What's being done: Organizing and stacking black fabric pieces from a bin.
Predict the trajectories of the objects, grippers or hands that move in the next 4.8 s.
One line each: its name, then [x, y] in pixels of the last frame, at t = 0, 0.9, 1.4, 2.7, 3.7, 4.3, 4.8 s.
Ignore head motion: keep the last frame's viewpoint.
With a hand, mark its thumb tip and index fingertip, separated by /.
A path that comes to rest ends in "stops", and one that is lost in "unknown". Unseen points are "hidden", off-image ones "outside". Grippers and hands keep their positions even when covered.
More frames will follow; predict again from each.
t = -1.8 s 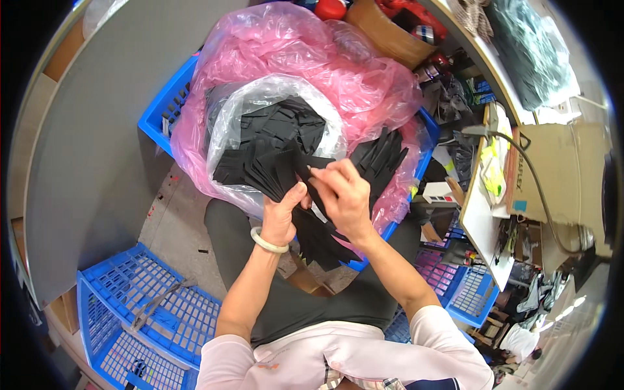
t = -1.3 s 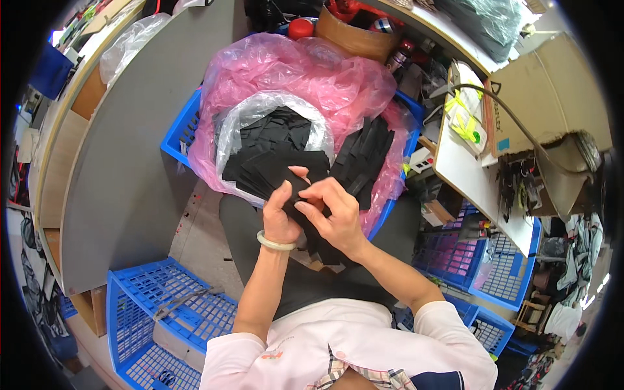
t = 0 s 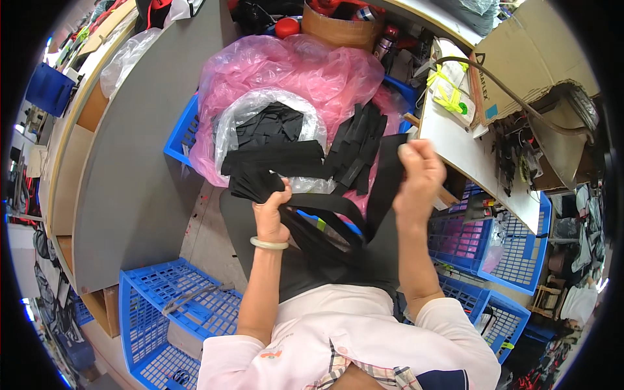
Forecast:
bundle of black fabric strips: [276, 203] [250, 207] [329, 196] [347, 202] [339, 188] [324, 179] [320, 215]
single black fabric strip: [382, 190] [515, 247] hidden hidden hidden hidden hidden
left hand: [291, 192]/[286, 180] [250, 183]/[240, 177] [354, 202]/[348, 190] [361, 226]/[363, 198] [380, 209]/[361, 168] [339, 172]/[341, 167] [303, 171]/[302, 178]
right hand: [395, 152]/[395, 154] [542, 235]/[534, 239] [354, 191]/[361, 190] [358, 203]/[365, 178] [361, 179]/[373, 179] [337, 237]/[348, 182] [349, 251]/[344, 233]

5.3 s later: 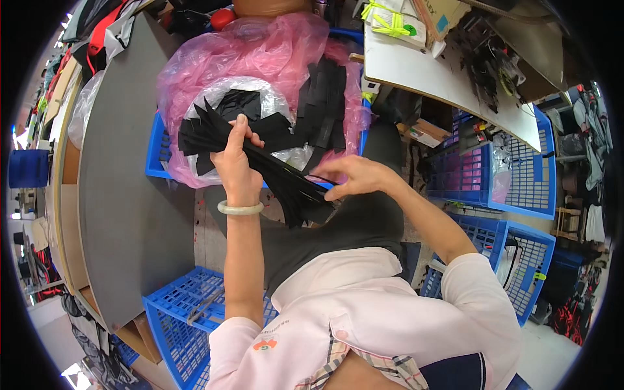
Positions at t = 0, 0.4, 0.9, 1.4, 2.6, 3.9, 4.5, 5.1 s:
bundle of black fabric strips: [261, 164] [276, 143] [244, 147] [237, 138] [236, 149] [234, 120] [233, 115] [232, 113]
left hand: [243, 118]/[244, 124] [265, 97]/[259, 102] [245, 126]/[247, 132] [178, 176]/[173, 174] [242, 174]/[224, 139] [221, 159]/[209, 125] [219, 156]/[205, 127] [225, 153]/[199, 128]
right hand: [325, 191]/[312, 165] [309, 186]/[305, 155] [290, 159]/[280, 137] [265, 138]/[258, 127] [259, 162]/[243, 130] [270, 132]/[254, 98] [271, 127]/[262, 97] [261, 98]/[281, 77]

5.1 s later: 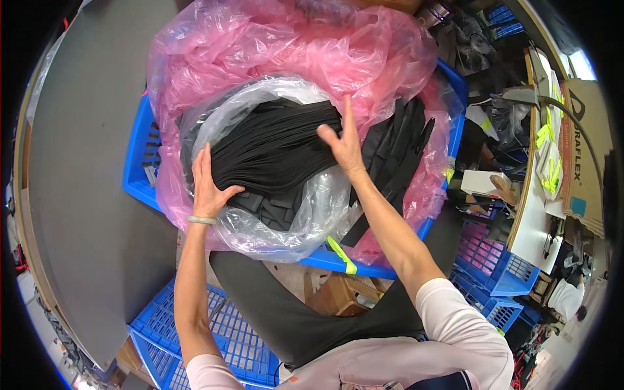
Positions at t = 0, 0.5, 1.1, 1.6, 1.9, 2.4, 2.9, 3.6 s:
bundle of black fabric strips: [275, 146] [283, 146] [279, 147] [263, 145] [271, 153] [275, 133] [275, 142] [271, 156]
left hand: [245, 188]/[210, 142] [245, 193]/[211, 142] [232, 182]/[211, 147] [228, 173]/[212, 141] [217, 158]/[211, 124] [232, 125]/[204, 110] [256, 129]/[230, 135] [305, 217]/[299, 198]
right hand: [321, 128]/[352, 98] [354, 109]/[349, 98] [320, 203]/[328, 141] [312, 167]/[304, 118] [331, 165]/[322, 129] [316, 147]/[320, 133] [308, 165]/[316, 154] [467, 304]/[468, 289]

